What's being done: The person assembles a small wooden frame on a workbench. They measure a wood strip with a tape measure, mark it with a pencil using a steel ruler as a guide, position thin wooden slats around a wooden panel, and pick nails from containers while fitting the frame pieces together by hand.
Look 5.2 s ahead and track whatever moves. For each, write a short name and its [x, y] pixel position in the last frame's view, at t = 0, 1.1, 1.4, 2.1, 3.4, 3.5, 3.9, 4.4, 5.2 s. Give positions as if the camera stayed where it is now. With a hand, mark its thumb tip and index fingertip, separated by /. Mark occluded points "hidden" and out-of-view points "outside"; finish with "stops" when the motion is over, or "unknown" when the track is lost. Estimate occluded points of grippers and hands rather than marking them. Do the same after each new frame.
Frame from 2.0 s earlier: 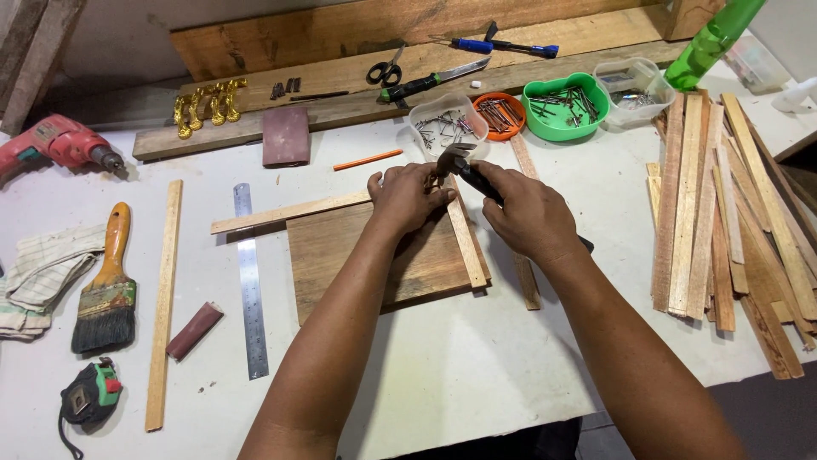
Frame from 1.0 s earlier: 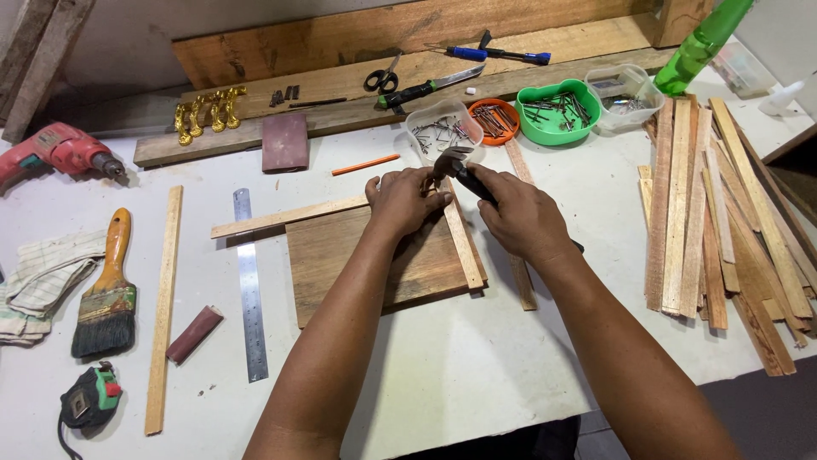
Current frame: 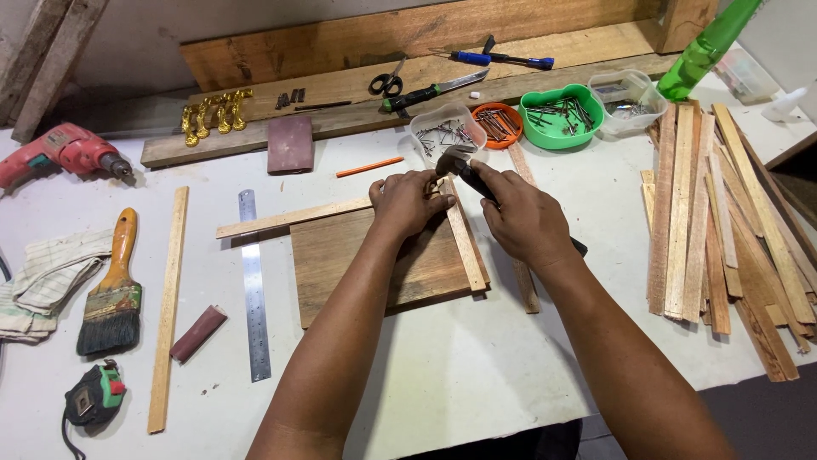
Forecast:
claw hammer: [488, 190] [485, 198] [484, 185] [384, 244] [95, 416] [90, 422] [92, 427] [43, 439] [43, 439]
left hand: [456, 202]/[439, 178] [455, 199]/[441, 178] [448, 199]/[433, 169] [323, 210]/[317, 187] outside outside outside [174, 267]/[171, 247] [429, 187]/[426, 175]
right hand: [484, 204]/[478, 160] [481, 210]/[475, 166] [477, 196]/[480, 148] [355, 240]/[359, 192] [14, 446]/[21, 405] [6, 455]/[12, 417] [2, 457]/[0, 422] [189, 293]/[186, 262] [442, 196]/[457, 169]

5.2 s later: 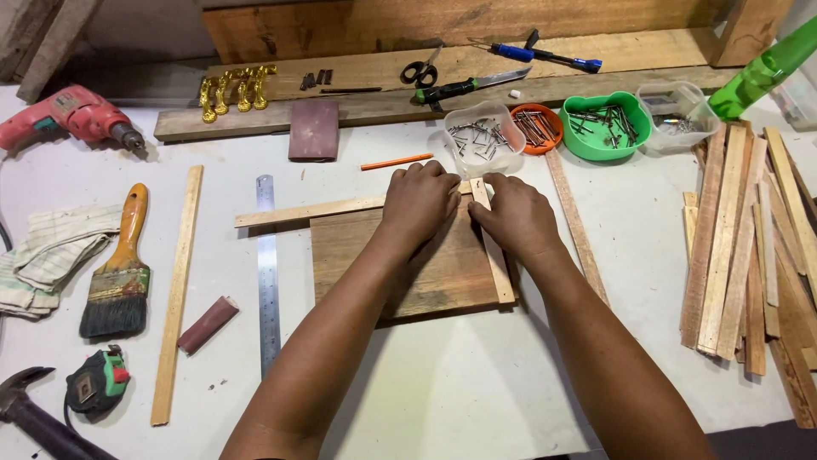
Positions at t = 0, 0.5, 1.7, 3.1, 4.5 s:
long thin wood strip: [582, 245] [582, 245] [582, 245] [598, 233] [360, 262]
left hand: [458, 196]/[455, 182] [457, 196]/[454, 183] [476, 214]/[475, 183] [598, 231]/[601, 217] [347, 282]/[343, 266]
right hand: [471, 206]/[489, 178] [474, 207]/[488, 178] [488, 214]/[503, 184] [622, 245]/[618, 226] [364, 278]/[368, 264]

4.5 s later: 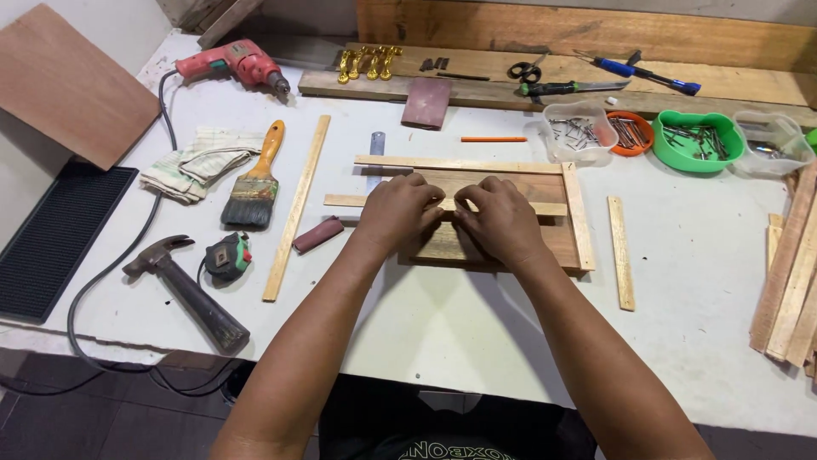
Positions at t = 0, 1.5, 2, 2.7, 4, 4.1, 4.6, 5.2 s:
black and green tape measure: [227, 257] [227, 257] [236, 246] [226, 231] [519, 189] [519, 191] [506, 193] [493, 197]
left hand: [441, 211]/[439, 198] [364, 189]/[361, 171] [241, 266]/[214, 227] [235, 251]/[206, 199] [533, 204]/[525, 180] [532, 207]/[526, 182] [516, 212]/[508, 173] [486, 138]/[485, 126]
right hand: [456, 210]/[461, 200] [373, 186]/[368, 170] [246, 243]/[225, 226] [230, 225]/[221, 208] [537, 192]/[538, 178] [538, 193]/[538, 181] [525, 192]/[520, 177] [511, 129]/[510, 123]

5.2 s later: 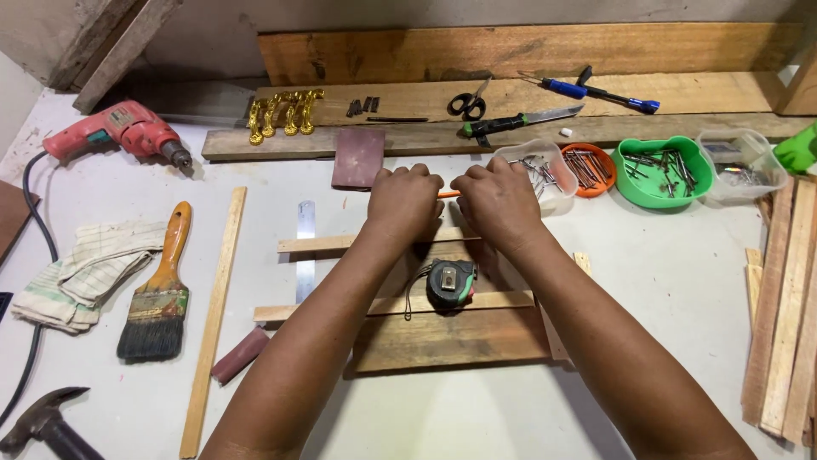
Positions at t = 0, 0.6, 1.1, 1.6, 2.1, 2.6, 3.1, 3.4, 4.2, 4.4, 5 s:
black and green tape measure: [449, 282] [449, 282] [449, 282] [460, 278] [458, 269] [421, 269] [411, 266] [406, 263] [419, 266] [420, 264] [447, 275]
orange pencil: [448, 194] [449, 201] [474, 252] [474, 270] [472, 265] [470, 261] [472, 259] [469, 260] [468, 251] [468, 254] [475, 253]
left hand: [436, 206]/[434, 192] [437, 204]/[434, 199] [459, 245]/[455, 244] [462, 317]/[459, 263] [481, 299]/[464, 260] [439, 296]/[425, 264] [421, 286]/[416, 265] [421, 282]/[415, 261] [427, 292]/[415, 268] [433, 295]/[419, 268] [447, 246]/[448, 241]
right hand: [462, 197]/[461, 190] [467, 201]/[468, 199] [493, 254]/[491, 249] [479, 283]/[480, 262] [477, 274]/[483, 262] [505, 279]/[507, 270] [514, 273]/[514, 268] [506, 277]/[507, 273] [503, 278]/[511, 262] [499, 273]/[509, 261] [491, 257]/[493, 243]

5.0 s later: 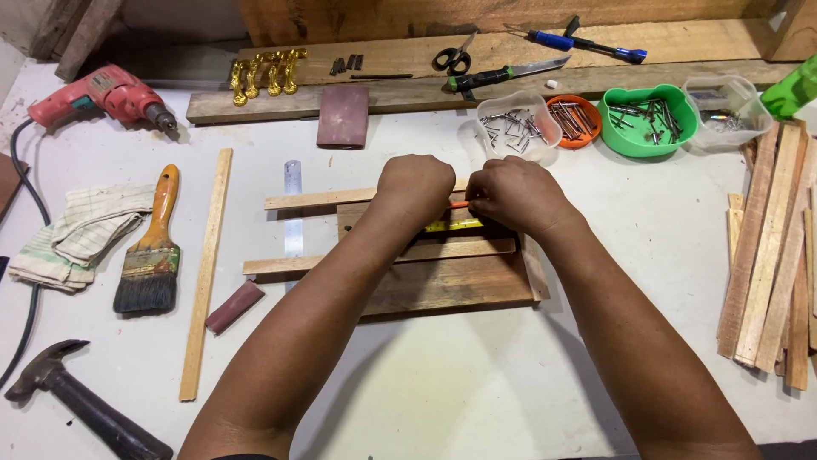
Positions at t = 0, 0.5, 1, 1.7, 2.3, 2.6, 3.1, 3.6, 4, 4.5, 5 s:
black and green tape measure: [431, 227] [414, 217] [417, 231] [423, 243] [423, 247] [419, 238] [420, 240] [424, 239] [410, 240] [392, 234] [411, 229]
orange pencil: [458, 204] [445, 199] [474, 216] [479, 228] [480, 228] [475, 222] [483, 187] [496, 190] [480, 191] [459, 192] [488, 182]
long thin wood strip: [406, 253] [406, 253] [406, 253] [406, 253] [406, 253] [406, 253] [406, 253] [430, 264] [414, 264] [402, 253] [300, 259]
left hand: [431, 199]/[432, 194] [413, 240]/[408, 187] [396, 265]/[407, 237] [415, 276]/[417, 248] [415, 278]/[418, 245] [409, 267]/[418, 235] [410, 266]/[422, 233] [418, 266]/[427, 233] [406, 269]/[413, 240] [387, 263]/[395, 233] [403, 257]/[414, 227]
right hand: [474, 208]/[476, 195] [468, 203]/[476, 195] [488, 231]/[491, 220] [492, 249]/[500, 234] [492, 249]/[501, 237] [487, 240]/[493, 228] [487, 208]/[492, 219] [478, 213]/[482, 231] [488, 238]/[503, 230] [478, 250]/[480, 221] [498, 232]/[503, 216]

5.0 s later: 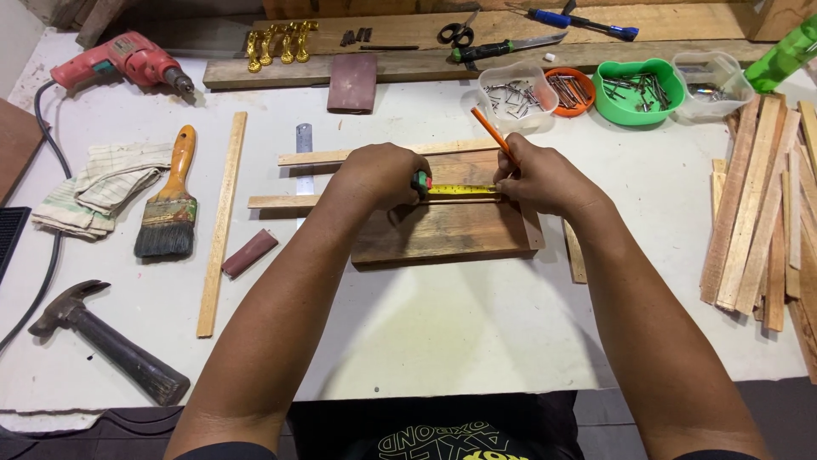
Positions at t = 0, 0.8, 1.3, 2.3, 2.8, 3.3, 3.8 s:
orange pencil: [494, 135] [484, 135] [491, 169] [467, 193] stops
right hand: [503, 183]/[507, 169] [482, 170]/[497, 169] [452, 184]/[456, 180] [436, 206]/[447, 200] stops

